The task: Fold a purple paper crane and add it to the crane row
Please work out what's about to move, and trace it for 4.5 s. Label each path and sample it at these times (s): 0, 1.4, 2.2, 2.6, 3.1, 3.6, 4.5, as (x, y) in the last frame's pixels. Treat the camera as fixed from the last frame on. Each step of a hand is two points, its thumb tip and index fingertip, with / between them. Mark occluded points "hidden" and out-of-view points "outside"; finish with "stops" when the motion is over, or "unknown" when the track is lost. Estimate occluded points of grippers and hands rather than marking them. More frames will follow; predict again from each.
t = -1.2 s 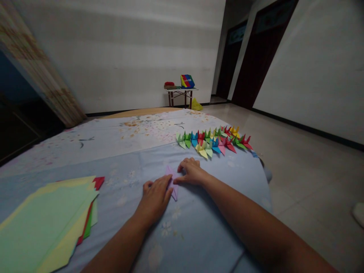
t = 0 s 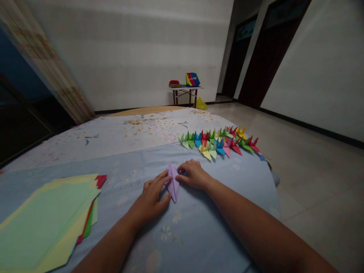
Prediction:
right hand: (176, 179)/(178, 173) (174, 189)/(173, 180) (173, 189)/(174, 179) stops

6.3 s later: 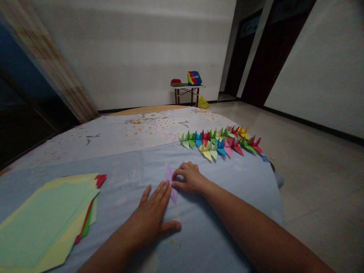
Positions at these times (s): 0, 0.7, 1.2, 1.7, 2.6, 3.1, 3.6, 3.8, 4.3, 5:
left hand: (179, 223)/(173, 186) (176, 256)/(174, 194) (177, 208)/(173, 185) (168, 198)/(172, 182) (169, 191)/(170, 182) (169, 191)/(170, 192) (168, 188)/(169, 192) (168, 187)/(168, 192) (168, 187)/(167, 190) (167, 188)/(167, 189)
right hand: (172, 185)/(173, 180) (174, 184)/(173, 180) (177, 180)/(174, 177) (184, 181)/(174, 181) (176, 188)/(174, 186) (172, 190)/(174, 187) (172, 186)/(176, 184) (171, 184)/(176, 183) (173, 185)/(176, 184) (169, 187)/(177, 177)

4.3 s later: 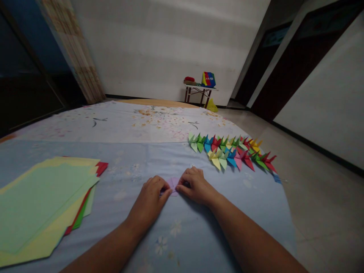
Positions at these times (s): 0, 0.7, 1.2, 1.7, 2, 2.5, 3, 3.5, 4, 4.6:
left hand: (171, 190)/(169, 193) (170, 191)/(169, 192) (168, 193)/(172, 192) (178, 210)/(177, 193) (178, 210)/(177, 193) (179, 210)/(177, 194) (178, 210)/(178, 193) (178, 210)/(178, 193) (178, 207)/(178, 193) (174, 196)/(175, 190)
right hand: (176, 189)/(180, 188) (173, 190)/(181, 181) (181, 188)/(185, 180) (182, 187)/(186, 181) (188, 185)/(187, 182) (189, 182)/(187, 181) (189, 182)/(186, 181) (189, 182)/(186, 181) (189, 180)/(187, 180) (185, 181)/(184, 176)

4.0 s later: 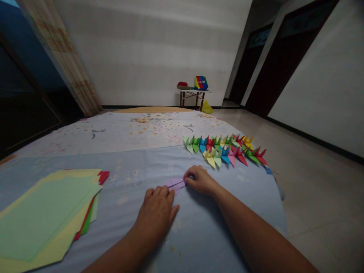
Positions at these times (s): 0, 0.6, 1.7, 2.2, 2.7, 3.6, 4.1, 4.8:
purple origami paper: (175, 184) (175, 184) (178, 200) (172, 188) (170, 185) stops
left hand: (177, 205)/(176, 193) (173, 196)/(174, 191) (174, 199)/(177, 196) (169, 197)/(169, 196) (170, 193)/(169, 191) (169, 191)/(170, 191) (166, 196)/(173, 190) (167, 199)/(172, 190)
right hand: (186, 180)/(185, 180) (182, 181)/(181, 177) (179, 196)/(176, 180) (177, 182)/(173, 176) (175, 190)/(173, 189) (173, 187)/(175, 187) (172, 185)/(178, 186) (173, 184)/(177, 185)

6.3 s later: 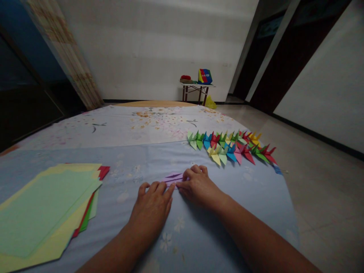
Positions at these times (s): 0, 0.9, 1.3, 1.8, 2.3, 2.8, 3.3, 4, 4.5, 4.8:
left hand: (170, 197)/(176, 187) (169, 196)/(172, 194) (174, 195)/(173, 191) (170, 194)/(172, 189) (166, 183)/(166, 177) (166, 183)/(172, 181) (167, 190)/(171, 188) (172, 192)/(173, 191) (171, 188)/(172, 190) (170, 186)/(169, 190)
right hand: (180, 190)/(178, 189) (186, 177)/(184, 172) (178, 185)/(176, 180) (183, 176)/(182, 171) (181, 182)/(181, 179) (183, 176)/(181, 176) (183, 187)/(180, 186) (178, 194)/(176, 188) (177, 185)/(180, 186) (176, 185)/(180, 187)

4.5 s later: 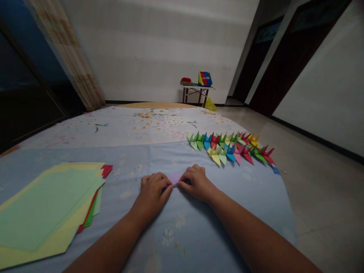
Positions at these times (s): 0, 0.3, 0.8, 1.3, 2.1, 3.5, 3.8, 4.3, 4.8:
left hand: (173, 187)/(173, 188) (172, 185)/(170, 188) (172, 185)/(170, 188) (170, 194)/(177, 188) (171, 195)/(178, 189) (167, 192)/(172, 178) (165, 191)/(174, 178) (173, 195)/(175, 187) (172, 194)/(172, 195)
right hand: (178, 184)/(181, 185) (177, 184)/(181, 186) (178, 183)/(182, 184) (177, 183)/(182, 182) (180, 184)/(184, 176) (185, 188)/(175, 184) (181, 194)/(175, 185) (176, 195)/(175, 188) (176, 193)/(177, 190)

